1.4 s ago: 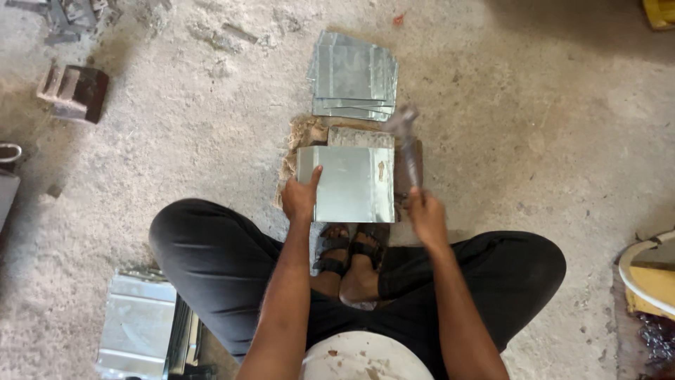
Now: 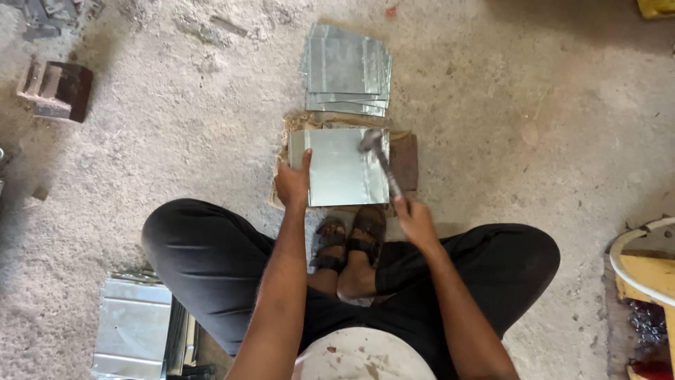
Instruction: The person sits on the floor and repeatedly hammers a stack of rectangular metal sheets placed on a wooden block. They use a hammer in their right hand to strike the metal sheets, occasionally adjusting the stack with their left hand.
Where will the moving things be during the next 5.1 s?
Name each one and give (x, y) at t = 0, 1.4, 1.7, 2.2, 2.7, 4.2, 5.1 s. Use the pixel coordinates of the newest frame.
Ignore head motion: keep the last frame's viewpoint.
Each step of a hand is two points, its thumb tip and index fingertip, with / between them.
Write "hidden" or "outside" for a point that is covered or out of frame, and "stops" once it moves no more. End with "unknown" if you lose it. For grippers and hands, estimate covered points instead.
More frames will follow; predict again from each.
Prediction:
ball-peen hammer: (387, 172) (399, 194) (414, 200) (421, 200) (429, 198) (408, 176) (597, 159)
rectangular galvanized metal sheet: (340, 167) (338, 155) (321, 143) (367, 152) (373, 157) (341, 172) (338, 172)
left hand: (312, 154)/(294, 168) (310, 143)/(292, 156) (286, 158)/(283, 167) (371, 204)/(364, 210) (344, 140)/(313, 133) (322, 167)/(287, 171) (315, 168)/(288, 172)
right hand: (403, 193)/(404, 206) (402, 225)/(406, 221) (407, 219)/(411, 216) (415, 218)/(413, 217) (417, 214)/(420, 219) (421, 215)/(407, 224) (505, 199)/(480, 188)

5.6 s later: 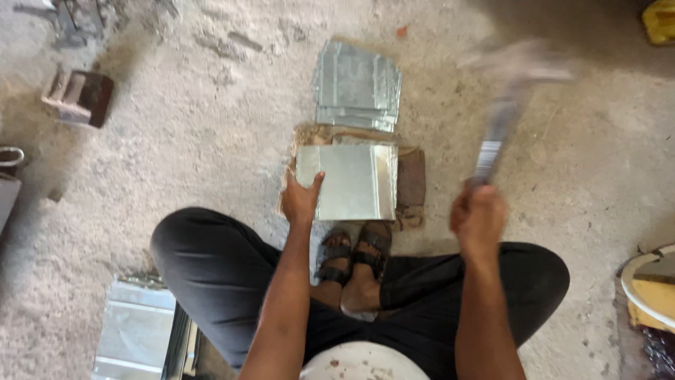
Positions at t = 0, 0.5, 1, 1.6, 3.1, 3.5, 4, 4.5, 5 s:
ball-peen hammer: (498, 132) (406, 174) (393, 190) (393, 193) (467, 177) (402, 192) (458, 215) (566, 247) (552, 201)
rectangular galvanized metal sheet: (347, 183) (348, 184) (347, 180) (345, 175) (346, 169) (348, 165) stops
left hand: (324, 175)/(296, 176) (324, 174)/(299, 179) (321, 170)/(297, 175) (320, 165)/(296, 167) (326, 160)/(299, 169) (328, 158)/(302, 164) stops
right hand: (482, 190)/(463, 202) (422, 203)/(420, 219) (408, 218)/(407, 232) (413, 221)/(413, 235) (461, 224)/(446, 235) (417, 220)/(416, 234) (434, 241)/(431, 242) (482, 255)/(467, 244) (496, 257)/(472, 247)

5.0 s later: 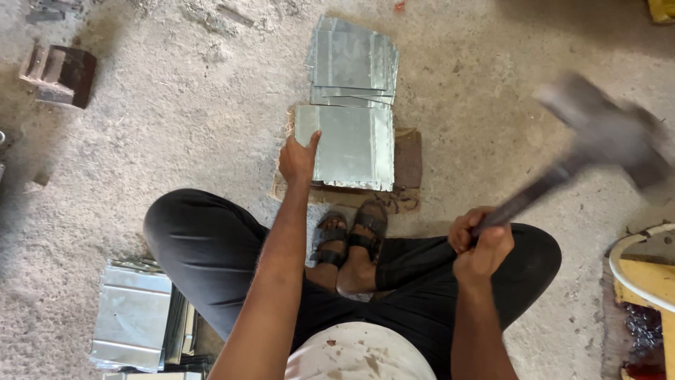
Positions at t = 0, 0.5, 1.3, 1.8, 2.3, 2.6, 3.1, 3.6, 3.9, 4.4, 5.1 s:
ball-peen hammer: (548, 182) (472, 173) (488, 218) (418, 201) (410, 203) (410, 173) (398, 151) (412, 148) (397, 160) (392, 172) (393, 177)
rectangular galvanized metal sheet: (344, 144) (343, 145) (340, 146) (343, 142) (337, 143) (335, 146) (342, 157) (350, 159) (346, 154) (338, 138) (334, 127)
left hand: (320, 133)/(297, 142) (319, 132)/(296, 142) (326, 143)/(284, 133) (327, 138)/(289, 131) (322, 140)/(282, 132) (322, 145)/(282, 138) (327, 160)/(284, 146) (334, 161)/(294, 152) (329, 153)/(288, 146) (323, 137)/(286, 138) (315, 124)/(283, 129)
right hand: (491, 238)/(467, 227) (461, 229)/(443, 230) (447, 250)/(433, 245) (412, 242)/(404, 248) (405, 232)/(400, 245) (412, 213)/(405, 224) (406, 190)/(396, 205) (411, 184)/(406, 187) (404, 197)/(400, 209) (402, 195)/(403, 205) (404, 209)/(401, 222)

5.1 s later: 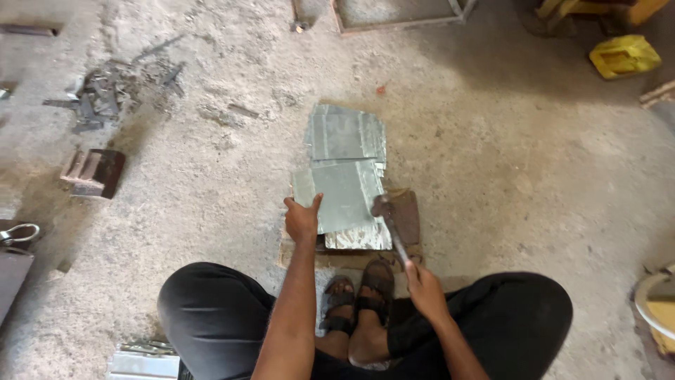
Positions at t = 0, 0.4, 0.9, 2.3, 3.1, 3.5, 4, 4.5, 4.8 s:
ball-peen hammer: (394, 236) (395, 263) (390, 262) (373, 233) (375, 235) (381, 245) (377, 242) (348, 246) (355, 248)
rectangular galvanized metal sheet: (337, 196) (330, 177) (323, 132) stops
rectangular galvanized metal sheet: (146, 367) (146, 367) (146, 367) outside (63, 375) (106, 225) (297, 212) (309, 205) (321, 201)
left hand: (320, 195)/(293, 202) (289, 184)/(289, 188) (296, 167)/(283, 164) (173, 369)/(151, 351) outside outside (237, 214)/(244, 213) (272, 216)/(265, 221) (307, 217)/(285, 216)
right hand: (409, 266)/(409, 281) (406, 281)/(404, 302) (394, 283)/(395, 298) (387, 244)/(397, 241) (382, 247)/(392, 244) (393, 259)/(401, 251) (385, 266)/(394, 251) (349, 266)/(339, 275) (346, 252)/(334, 260)

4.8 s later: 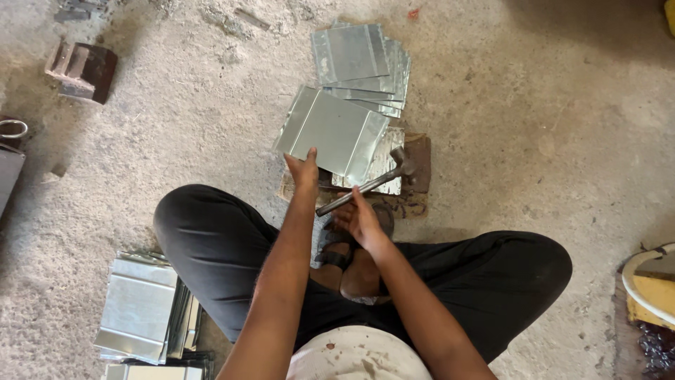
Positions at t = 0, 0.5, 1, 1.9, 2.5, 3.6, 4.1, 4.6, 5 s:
ball-peen hammer: (364, 187) (411, 200) (402, 206) (642, 303) (645, 247) (436, 166) (420, 184) (525, 196) (530, 152)
rectangular galvanized metal sheet: (332, 133) (344, 136) (354, 130) (359, 118) (360, 124) (356, 127) (348, 130) stops
left hand: (314, 149)/(291, 145) (323, 135)/(301, 141) (341, 127)/(315, 132) (349, 118)/(328, 121) (347, 125)/(330, 127) (341, 126)/(324, 129) (332, 132)/(314, 134) (332, 134)/(314, 138) (331, 131)/(312, 133)
right hand: (355, 191)/(341, 197) (395, 209)/(397, 218) (398, 228)/(401, 233) (549, 239)/(516, 234) (587, 255)/(539, 229) (447, 196)/(441, 217) (411, 207)/(413, 219) (491, 206)/(471, 207) (501, 188)/(480, 198)

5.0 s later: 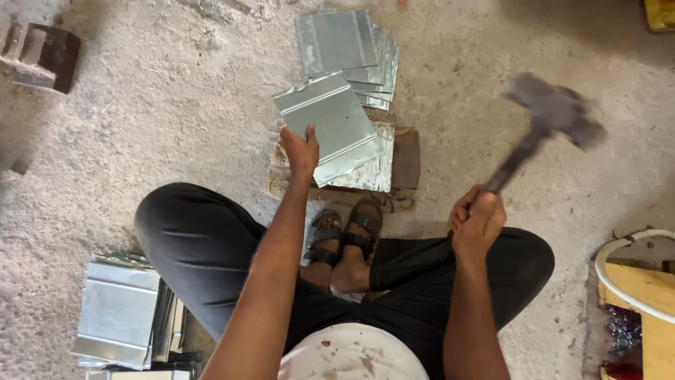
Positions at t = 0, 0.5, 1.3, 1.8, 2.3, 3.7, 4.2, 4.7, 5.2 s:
ball-peen hammer: (517, 158) (500, 158) (425, 188) (486, 190) (537, 192) (521, 239) (571, 222) (470, 167) (401, 183)
rectangular galvanized metal sheet: (328, 128) (329, 125) (332, 127) (333, 126) (344, 127) stops
left hand: (312, 124)/(291, 125) (313, 126)/(293, 126) (315, 125)/(297, 127) (316, 124)/(298, 125) (325, 124)/(306, 128) stops
right hand: (488, 195)/(466, 203) (486, 202)/(466, 210) (415, 210)/(416, 221) (458, 220)/(441, 218) (492, 232)/(473, 219) (462, 237)/(451, 224) (498, 248)/(476, 230) (455, 214)/(442, 220) (410, 216)/(402, 225)

